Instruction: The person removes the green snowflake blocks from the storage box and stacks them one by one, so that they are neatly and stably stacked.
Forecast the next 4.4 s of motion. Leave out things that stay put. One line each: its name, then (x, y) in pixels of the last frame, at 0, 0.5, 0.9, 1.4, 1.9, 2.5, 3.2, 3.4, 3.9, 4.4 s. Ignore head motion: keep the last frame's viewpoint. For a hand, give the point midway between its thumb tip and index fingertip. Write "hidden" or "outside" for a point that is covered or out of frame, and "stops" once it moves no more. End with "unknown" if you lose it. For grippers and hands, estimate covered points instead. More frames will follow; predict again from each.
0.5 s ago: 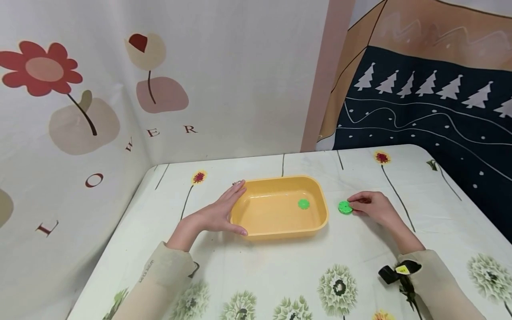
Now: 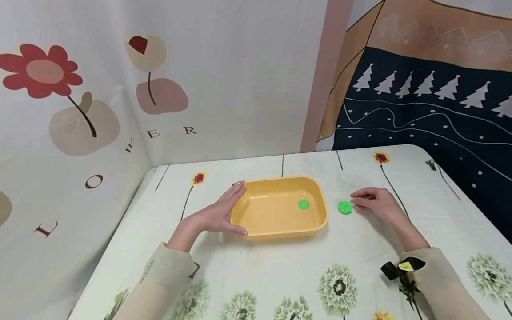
green snowflake block: (304, 204) (304, 204) (304, 204) (304, 204) (299, 205) (293, 205) (286, 214) (282, 220) (277, 225) (293, 204)
right hand: (346, 198) (342, 194) (337, 191) (320, 187) (280, 195) (282, 206) (279, 216) (277, 220) (272, 221) (290, 199)

